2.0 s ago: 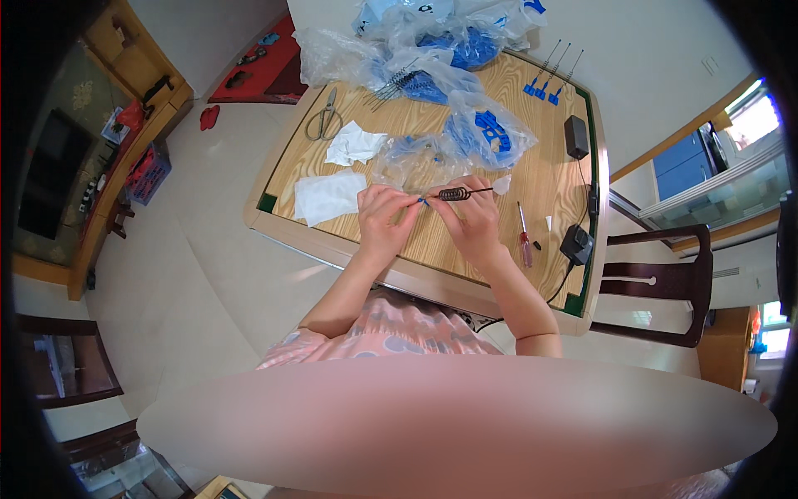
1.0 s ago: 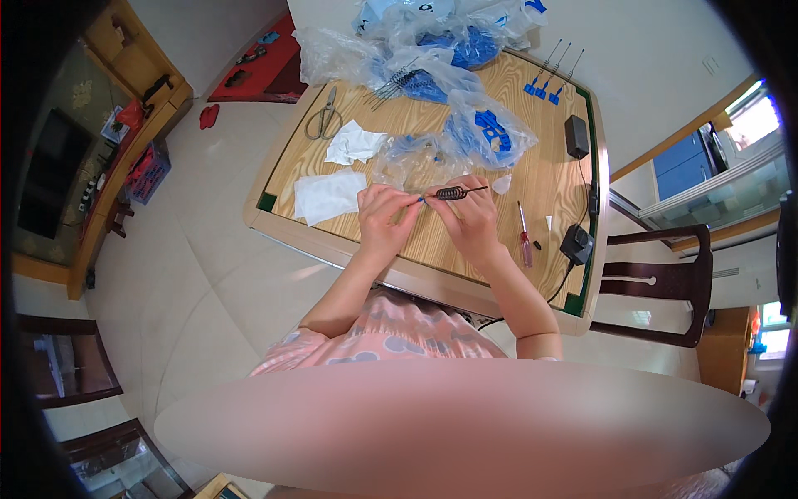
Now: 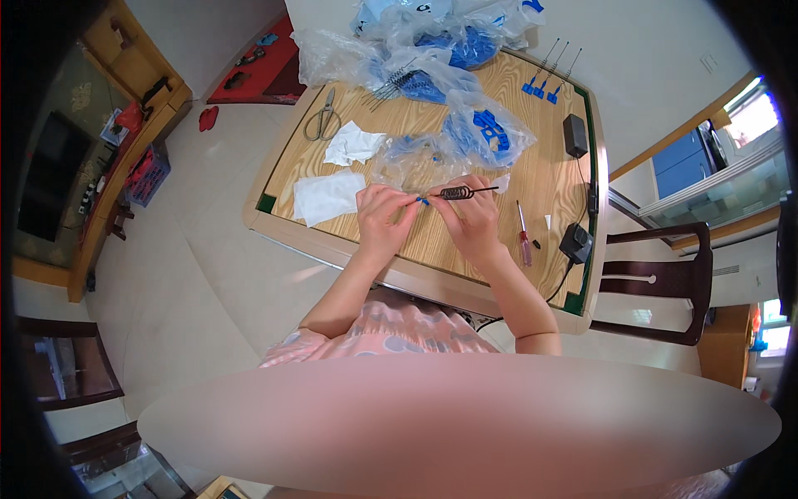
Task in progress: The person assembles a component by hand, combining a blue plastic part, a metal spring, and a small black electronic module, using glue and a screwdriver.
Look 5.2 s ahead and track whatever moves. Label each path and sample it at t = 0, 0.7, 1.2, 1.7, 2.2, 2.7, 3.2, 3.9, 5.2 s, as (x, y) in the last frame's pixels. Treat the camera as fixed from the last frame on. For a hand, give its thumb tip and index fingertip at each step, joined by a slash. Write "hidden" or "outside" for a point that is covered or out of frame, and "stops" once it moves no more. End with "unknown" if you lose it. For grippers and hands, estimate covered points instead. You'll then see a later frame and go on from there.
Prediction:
right hand: (430, 201)/(439, 198) (431, 202)/(440, 198) (431, 203)/(442, 200) (431, 203)/(445, 201) (431, 202)/(441, 200) (429, 201)/(439, 199) (429, 201)/(440, 200) (429, 203)/(437, 201) (445, 215)/(447, 215)

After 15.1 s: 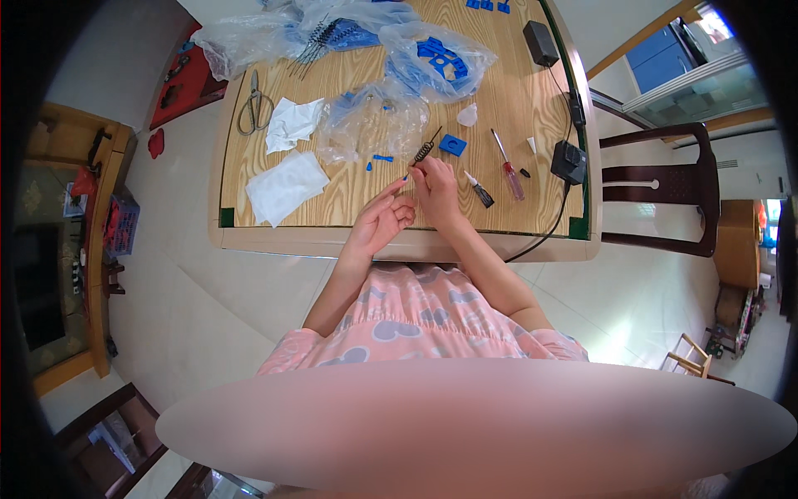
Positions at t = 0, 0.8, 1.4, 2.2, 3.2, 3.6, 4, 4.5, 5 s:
black coiled spring antenna with blue tip: (424, 151) (454, 165) (439, 169) (425, 156) stops

